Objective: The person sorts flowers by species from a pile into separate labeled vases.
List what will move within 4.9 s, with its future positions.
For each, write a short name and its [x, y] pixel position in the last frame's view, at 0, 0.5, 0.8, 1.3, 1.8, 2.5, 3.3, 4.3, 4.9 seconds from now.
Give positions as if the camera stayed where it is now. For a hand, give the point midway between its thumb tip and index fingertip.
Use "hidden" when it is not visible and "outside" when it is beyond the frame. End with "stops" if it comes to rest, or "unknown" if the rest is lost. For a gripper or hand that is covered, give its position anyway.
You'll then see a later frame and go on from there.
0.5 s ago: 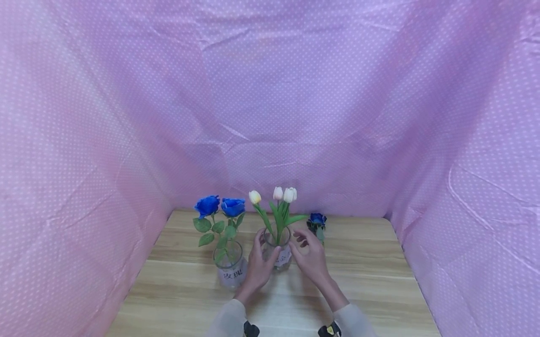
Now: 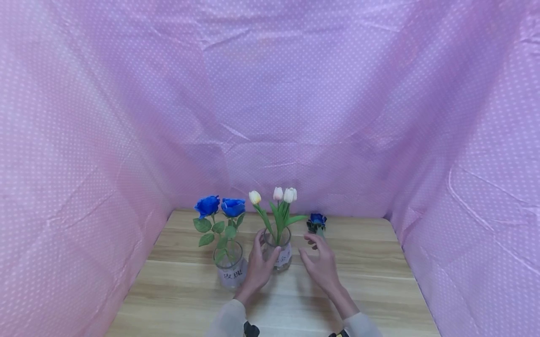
blue rose: [319, 232] [319, 232] [319, 232] [319, 232] [319, 232] [319, 232] [321, 239] [318, 242] [321, 244]
right hand: [301, 245] [315, 249] [320, 250] [323, 248] [325, 249] [323, 253] [323, 256] [321, 261] [322, 261]

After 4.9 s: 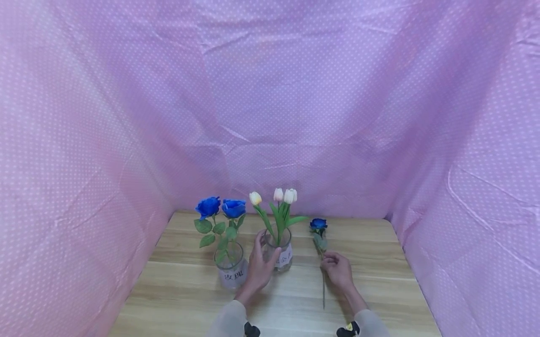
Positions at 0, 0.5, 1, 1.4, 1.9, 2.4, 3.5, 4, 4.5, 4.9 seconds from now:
blue rose: [321, 244] [324, 235] [323, 223] [324, 218] [322, 213] [318, 207] [293, 200] [281, 198] [269, 195] [260, 193]
left hand: [270, 240] [270, 240] [270, 240] [270, 240] [268, 241] [270, 245] [238, 257] [221, 263] stops
right hand: [323, 262] [326, 254] [325, 243] [325, 239] [322, 236] [318, 232] [294, 225] [281, 223] [265, 219] [254, 216]

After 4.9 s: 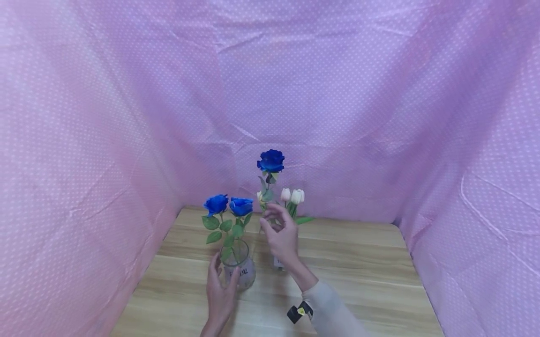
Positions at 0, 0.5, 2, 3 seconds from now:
blue rose: [268, 192] [258, 192] [242, 223] [247, 237]
right hand: [261, 214] [251, 212] [240, 239] [245, 252]

